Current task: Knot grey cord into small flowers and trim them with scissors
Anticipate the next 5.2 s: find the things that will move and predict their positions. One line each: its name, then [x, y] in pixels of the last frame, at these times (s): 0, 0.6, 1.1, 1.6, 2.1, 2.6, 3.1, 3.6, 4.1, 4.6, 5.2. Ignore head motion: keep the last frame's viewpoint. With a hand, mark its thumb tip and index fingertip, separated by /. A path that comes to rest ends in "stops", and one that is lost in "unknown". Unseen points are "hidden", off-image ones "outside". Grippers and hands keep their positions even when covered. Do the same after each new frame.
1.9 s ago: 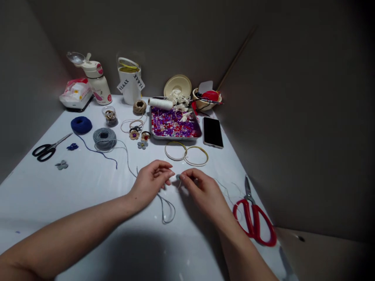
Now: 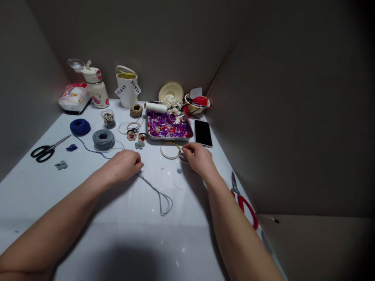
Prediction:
grey cord: [152, 187] [134, 172] [153, 193] [173, 204] [163, 196] [147, 179] [151, 200] [155, 199] stops
thin yellow-white tape ring: [171, 150] [171, 150] [171, 150] [171, 150] [171, 150] [168, 151] [166, 153] [187, 158] [176, 159] stops
left hand: [140, 163]/[137, 169] [128, 165]/[132, 167] [127, 174]/[130, 177] [139, 195]/[147, 181] [173, 181]/[169, 183] [145, 144]/[143, 148] [163, 172]/[163, 176] [166, 167]/[165, 171] [166, 163]/[166, 160] [166, 164]/[168, 164] [167, 165]/[168, 169]
right hand: [184, 149]/[181, 150] [138, 175]/[139, 176] [245, 211]/[240, 220] [319, 257]/[291, 267] [168, 183]/[162, 191] [170, 157]/[168, 158] [182, 160]/[182, 158] [191, 158]/[187, 164] [173, 168]/[171, 174] [171, 170]/[169, 175] [171, 171]/[169, 175]

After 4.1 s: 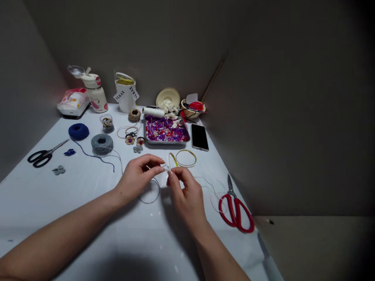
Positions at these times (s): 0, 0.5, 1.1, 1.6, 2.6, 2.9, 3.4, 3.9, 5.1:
left hand: [164, 167]/[164, 164] [164, 168]/[166, 168] [165, 169]/[166, 172] [165, 169]/[166, 173] [163, 168]/[165, 170] [163, 167]/[164, 168] [165, 169]/[166, 170] stops

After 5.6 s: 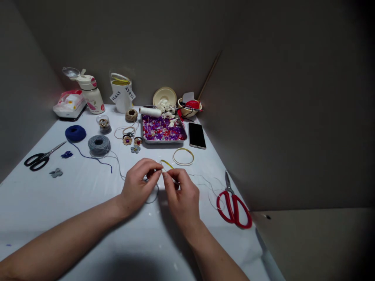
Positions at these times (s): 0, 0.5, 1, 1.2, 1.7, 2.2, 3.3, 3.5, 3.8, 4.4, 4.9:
grey cord: [152, 201] [152, 202] [152, 201] [152, 201] [152, 202] [152, 201] [151, 203] [151, 203] [150, 203] [148, 187] [150, 185]
thin yellow-white tape ring: [168, 166] [168, 167] [165, 167] [164, 175] [163, 177] [163, 180] [170, 168] [169, 167] [162, 160] [156, 160] [155, 161]
left hand: [159, 171]/[163, 170] [157, 169]/[161, 168] [161, 171]/[163, 170] [162, 172]/[164, 171] [163, 172]/[165, 171] [167, 172]/[166, 173] [159, 169]/[162, 170] [158, 169]/[162, 172] [151, 167]/[154, 170] [146, 166]/[147, 169] [144, 165]/[145, 168]
right hand: [166, 174]/[166, 177] [163, 175]/[162, 175] [165, 173]/[166, 175] [166, 172]/[166, 176] [167, 173]/[167, 177] [167, 174]/[165, 177] [164, 176]/[164, 168] [164, 175]/[164, 166] [160, 170]/[157, 161] [157, 172]/[157, 169] [234, 211]/[236, 209]

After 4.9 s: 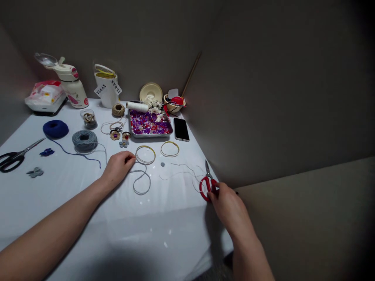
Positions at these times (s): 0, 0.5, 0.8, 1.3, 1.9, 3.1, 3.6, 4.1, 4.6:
grey cord: [141, 176] [140, 177] [140, 176] [134, 170] [135, 167] [134, 169] [134, 170] [133, 161] [133, 162]
thin yellow-white tape ring: [145, 155] [145, 155] [145, 155] [144, 153] [144, 152] [140, 155] [140, 156] [175, 143] [175, 143]
red-handled scissors: [210, 183] [220, 184] [194, 191] [147, 183] [151, 174] [153, 176] [154, 176] [180, 155] [195, 129]
left hand: [134, 158]/[135, 161] [131, 160]/[134, 161] [132, 157]/[135, 160] [132, 153]/[135, 155] [134, 153]/[137, 153] [130, 152]/[136, 151] [130, 151]/[135, 151] [131, 146]/[130, 147] [135, 149]/[134, 150]
right hand: [212, 191]/[214, 189] [215, 192]/[218, 184] [187, 196]/[189, 191] [154, 172]/[143, 192] [153, 162]/[144, 183] [143, 175]/[156, 189] [143, 178]/[157, 189] [173, 150]/[179, 162] [188, 129]/[195, 131]

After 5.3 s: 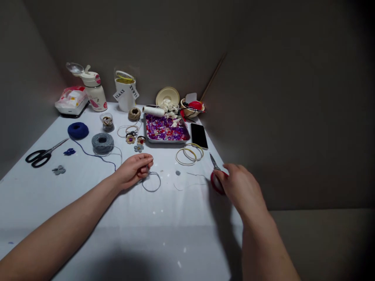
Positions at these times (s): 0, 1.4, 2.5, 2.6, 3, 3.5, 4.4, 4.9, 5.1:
grey cord: [151, 174] [155, 189] [155, 189] [155, 189] [154, 190] [153, 192] stops
small grey cord knot: [178, 173] [163, 174] [163, 177] stops
left hand: [153, 159]/[151, 161] [165, 171]/[162, 171] [162, 176]/[162, 177] [163, 176]/[162, 177] [163, 177]/[160, 181] [161, 180]/[157, 182] [162, 176]/[162, 180] [159, 176]/[163, 181] [160, 177]/[164, 183]
right hand: [213, 169]/[217, 169] [164, 172]/[164, 173] [164, 175]/[164, 174] [164, 176]/[164, 175] [166, 177]/[165, 179] [164, 179]/[164, 183] [165, 176]/[163, 177] [165, 176]/[164, 178] [166, 177]/[165, 179]

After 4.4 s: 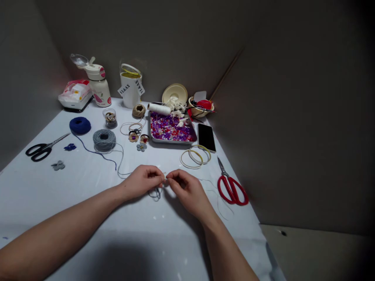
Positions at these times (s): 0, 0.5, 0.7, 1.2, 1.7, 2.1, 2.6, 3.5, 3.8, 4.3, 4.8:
right hand: [169, 179]/[166, 180] [169, 180]/[167, 181] [169, 181]/[168, 183] [169, 180]/[168, 183] [169, 176]/[165, 176] [170, 176]/[167, 178] [171, 173]/[167, 180] [172, 172]/[167, 176] [169, 174]/[167, 176] stops

